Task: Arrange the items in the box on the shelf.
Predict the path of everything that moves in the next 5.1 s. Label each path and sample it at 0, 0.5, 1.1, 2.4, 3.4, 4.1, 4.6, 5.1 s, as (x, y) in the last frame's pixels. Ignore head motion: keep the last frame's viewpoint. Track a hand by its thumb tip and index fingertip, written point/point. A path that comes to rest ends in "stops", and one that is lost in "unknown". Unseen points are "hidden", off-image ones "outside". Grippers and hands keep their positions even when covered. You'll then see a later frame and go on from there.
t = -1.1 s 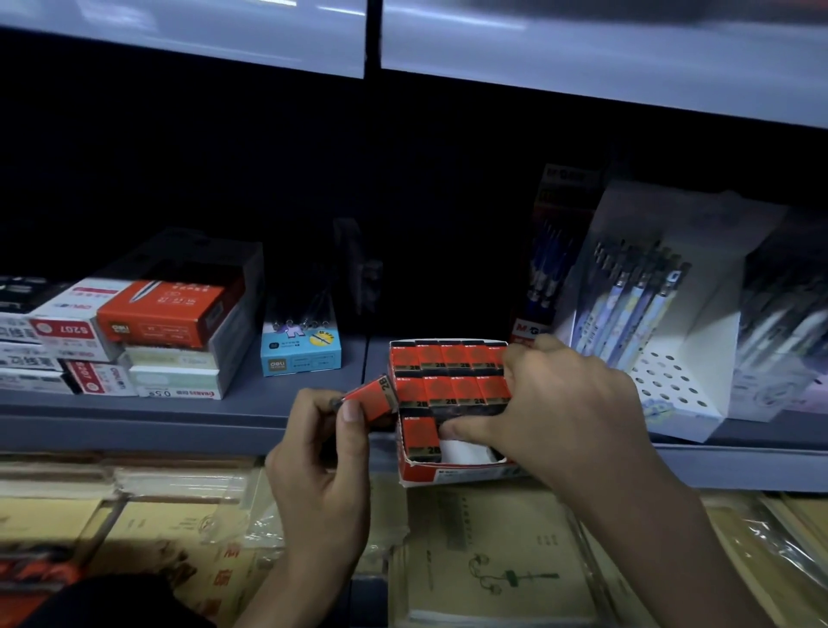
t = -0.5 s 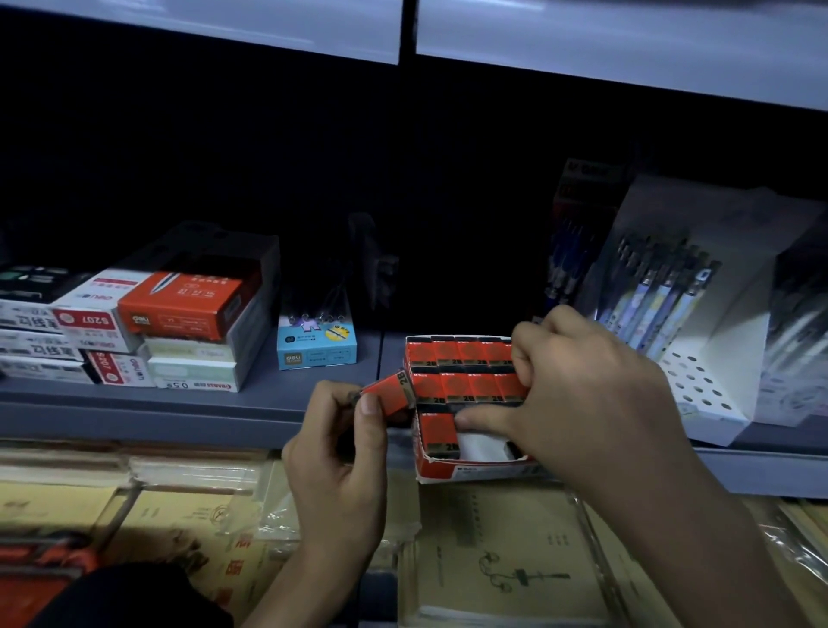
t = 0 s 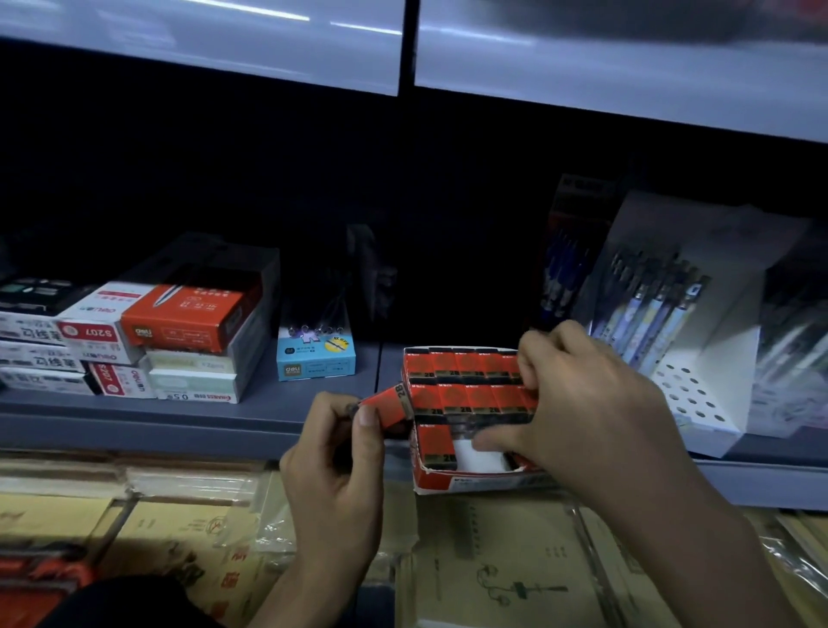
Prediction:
small red-sleeved eraser: (388, 407) (417, 396) (425, 416) (467, 454) (468, 456) (468, 456) hidden hidden
small red-sleeved eraser: (521, 460) (521, 460) hidden hidden (523, 452) (513, 384) (478, 439) (471, 454)
left hand: (363, 403)/(371, 431) (397, 395)/(408, 403) (401, 385)/(426, 422) (460, 479)/(423, 398) (463, 473)/(420, 398) stops
right hand: (462, 449)/(531, 384) (485, 390)/(507, 390) (418, 432)/(431, 414) (457, 448)/(471, 433) (494, 462)/(544, 440) (509, 385)/(512, 369) (473, 421)/(490, 403) (458, 439)/(473, 432)

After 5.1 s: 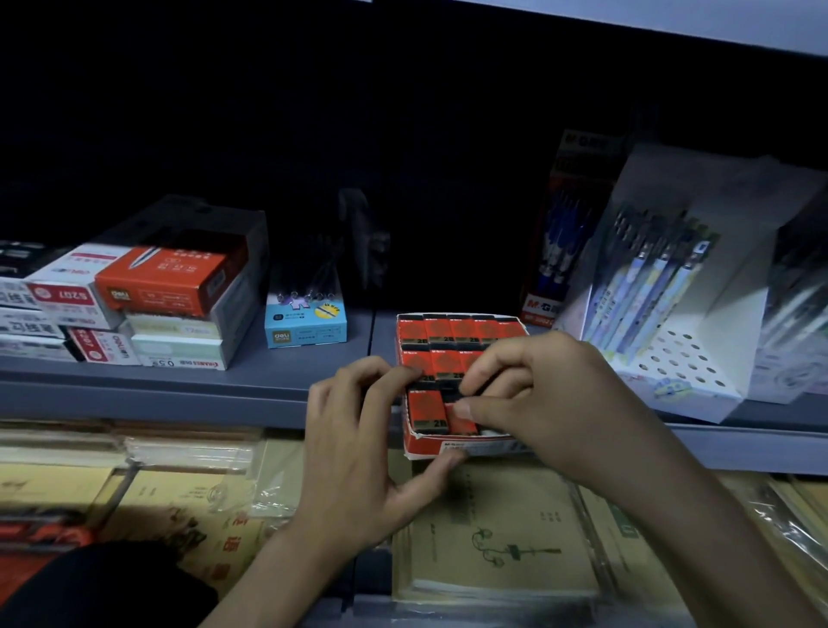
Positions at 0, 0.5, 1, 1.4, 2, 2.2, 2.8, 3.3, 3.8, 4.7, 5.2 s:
red cardboard eraser display box: (466, 385) (471, 385) (480, 385) (478, 383) (463, 375) (452, 372) (460, 378) (457, 376) (461, 380) (457, 386) (456, 367)
small red-sleeved eraser: (461, 416) (464, 418) (437, 406) (437, 406) (437, 406) (437, 406) (437, 406) (437, 406) (437, 406) hidden hidden
left hand: (457, 439)/(415, 366) (453, 442)/(424, 397) (451, 438)/(421, 393) (452, 440)/(419, 393) (428, 427)/(393, 376) (436, 444)/(388, 372) (425, 443)/(392, 383) (432, 449)/(389, 388) (420, 439)/(390, 398) (429, 446)/(388, 416) (417, 390)/(389, 368)
right hand: (450, 403)/(465, 397) (466, 411)/(465, 412) (534, 395)/(538, 374) (525, 398)/(556, 376) (526, 398)/(523, 396) (507, 402)/(518, 385) (506, 446)/(520, 438) (443, 459)/(433, 422) (433, 427)/(427, 414) (482, 388)/(534, 377) (500, 393)/(497, 395)

